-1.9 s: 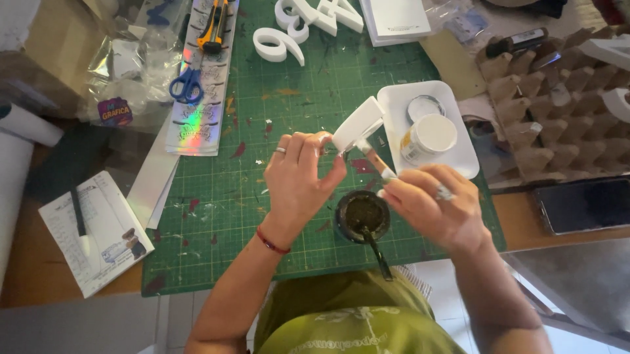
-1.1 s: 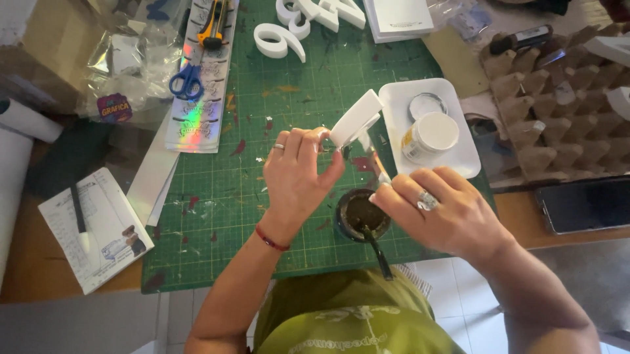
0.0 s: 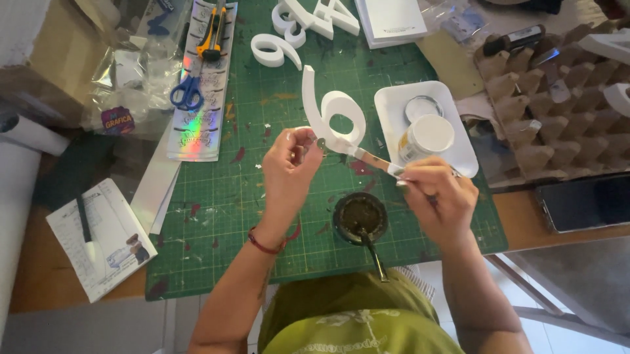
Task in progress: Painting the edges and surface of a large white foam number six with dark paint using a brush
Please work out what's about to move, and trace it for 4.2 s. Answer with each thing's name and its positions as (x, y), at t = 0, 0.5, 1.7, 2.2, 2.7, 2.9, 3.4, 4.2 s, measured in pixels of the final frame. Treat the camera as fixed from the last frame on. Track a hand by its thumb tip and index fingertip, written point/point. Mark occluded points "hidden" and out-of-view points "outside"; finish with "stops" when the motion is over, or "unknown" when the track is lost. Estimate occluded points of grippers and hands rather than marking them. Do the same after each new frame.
large white foam number six: (332, 114) (328, 113) (357, 132) stops
flat wooden-handled paintbrush: (377, 162) (371, 168) (433, 103) (446, 117) (444, 131) (445, 135) (457, 145) (406, 151)
left hand: (320, 145)/(317, 143) (318, 142)/(318, 142) (335, 159)/(331, 148) stops
right hand: (405, 178)/(403, 176) (401, 186)/(394, 183) (489, 102)/(475, 111) (496, 110)/(502, 117) (450, 129)/(455, 132) (454, 131)/(460, 134) (481, 132)/(479, 137) (426, 170)/(424, 174)

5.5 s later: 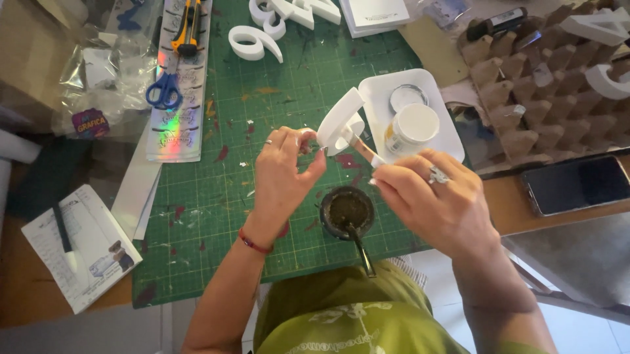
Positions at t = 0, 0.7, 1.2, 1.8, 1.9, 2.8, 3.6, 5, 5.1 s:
large white foam number six: (341, 123) (339, 121) (344, 127) (346, 130) (348, 132) (343, 128) (326, 127) (305, 112) (306, 112)
flat wooden-handled paintbrush: (368, 154) (379, 156) (390, 137) (415, 115) (408, 114) (415, 115) (404, 145) (362, 149) (356, 149)
left hand: (319, 151)/(313, 138) (317, 149)/(311, 139) (320, 154)/(315, 142) (321, 155)/(317, 142) (323, 156)/(320, 142) (318, 155)/(319, 144) (312, 148)/(310, 150) (298, 137)/(299, 132) (298, 139)/(299, 132)
right hand: (378, 171)/(385, 179) (403, 182)/(407, 178) (422, 142)/(420, 150) (459, 105)/(456, 113) (447, 103)/(443, 107) (465, 101)/(456, 109) (456, 145)/(443, 149) (397, 169)/(390, 164) (388, 163)/(377, 160)

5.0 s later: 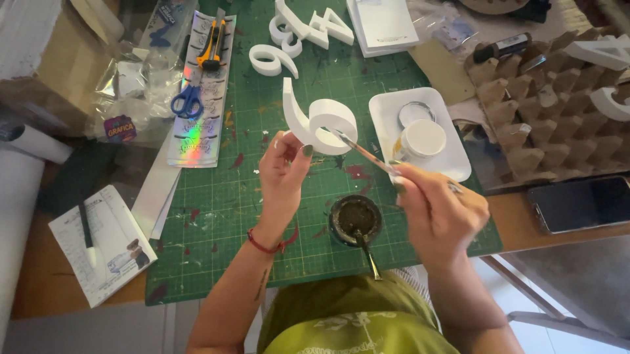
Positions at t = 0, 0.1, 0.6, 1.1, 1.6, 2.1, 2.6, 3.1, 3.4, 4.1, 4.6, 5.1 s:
large white foam number six: (319, 123) (320, 122) (322, 123) (335, 123) (333, 120) (342, 127) (346, 128) (345, 128) (341, 122) (333, 120) stops
flat wooden-handled paintbrush: (371, 157) (366, 157) (360, 160) (377, 164) (375, 163) (367, 141) (467, 126) (439, 138) stops
dark mate cup with metal straw: (355, 220) (355, 220) (355, 220) (355, 220) (355, 220) (355, 220) (355, 220) (355, 220) (355, 220) (367, 230) (390, 284) (383, 291)
left hand: (312, 146)/(313, 141) (311, 147)/(312, 141) (309, 148)/(310, 140) (312, 150)/(309, 140) (315, 152)/(308, 141) (322, 154)/(323, 146) (323, 158)/(320, 145) (324, 157)/(320, 144) (322, 154)/(316, 141) (319, 149)/(315, 142) stops
right hand: (404, 176)/(397, 172) (396, 170)/(386, 167) (396, 173)/(383, 170) (409, 181)/(406, 179) (403, 178)/(400, 178) (403, 147)/(395, 142) (496, 133)/(495, 128) (469, 145)/(468, 134) (476, 175)/(501, 160) (353, 266)/(415, 184) (466, 245)/(397, 244) (467, 247)/(379, 250)

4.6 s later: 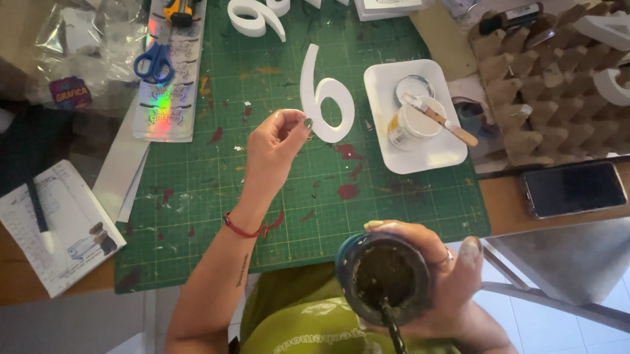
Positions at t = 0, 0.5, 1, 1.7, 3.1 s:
large white foam number six: (326, 99) (323, 98) (325, 98) (331, 97) (236, 99)
dark mate cup with metal straw: (383, 278) (377, 290) (363, 292) (374, 298) hidden
left hand: (309, 124)/(311, 123) (308, 123)/(309, 123) (307, 121)/(310, 124) (313, 121)/(316, 123) (219, 127)/(223, 123)
right hand: (466, 239)/(393, 238) (473, 247)/(374, 244) (446, 242)/(358, 247) (463, 264)/(365, 251) unknown

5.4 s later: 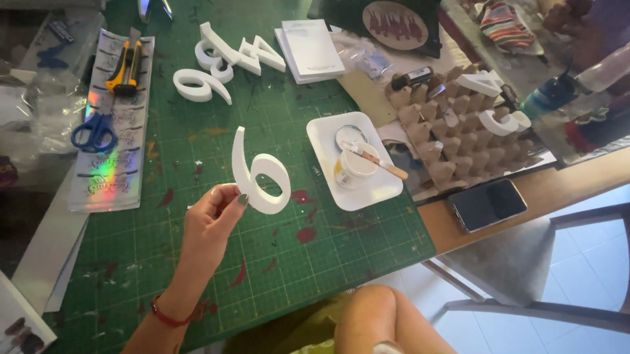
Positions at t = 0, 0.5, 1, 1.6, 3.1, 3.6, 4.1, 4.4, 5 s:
large white foam number six: (260, 176) (257, 178) (284, 184) (305, 182) (283, 171) (281, 169) stops
flat wooden-handled paintbrush: (374, 160) (374, 160) (374, 160) (380, 162) (337, 219) (324, 231) (319, 230) (305, 225) (338, 231)
left hand: (247, 199)/(250, 198) (243, 201)/(245, 200) (264, 206)/(267, 203) (287, 202)/(290, 199) (267, 197)/(264, 193) (267, 195)/(263, 192) (267, 193)/(261, 189) (268, 194)/(262, 191) (265, 192)/(253, 184)

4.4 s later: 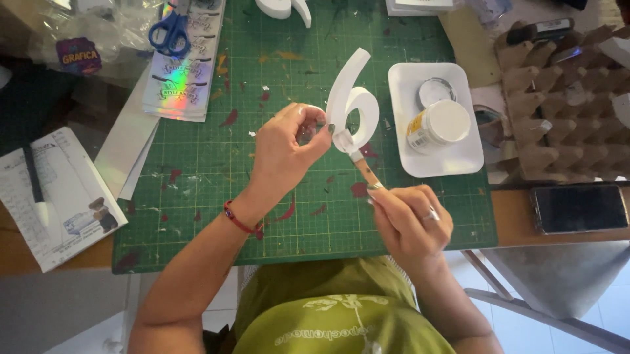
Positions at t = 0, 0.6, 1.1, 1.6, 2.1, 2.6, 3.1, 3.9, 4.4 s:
large white foam number six: (351, 105) (350, 101) (372, 125) (366, 119) (368, 122) (368, 122) (365, 122) (342, 111) (333, 92)
flat wooden-handled paintbrush: (368, 174) (401, 189) (421, 157) (522, 141) (455, 124) (458, 129) (482, 127) (445, 144) (429, 153)
left hand: (331, 132)/(325, 127) (326, 129)/(316, 117) (336, 135)/(324, 135) (333, 139)/(327, 123) (332, 143)/(331, 127) (332, 141)/(330, 127) (331, 141)/(330, 127) (320, 126)/(328, 128) (310, 112)/(324, 115)
right hand: (379, 194)/(373, 196) (419, 205)/(425, 204) (436, 168)/(461, 166) (541, 147)/(574, 154) (477, 120)/(491, 122) (480, 124)/(495, 124) (503, 122)/(518, 123) (484, 158)/(471, 160) (461, 188)/(452, 178)

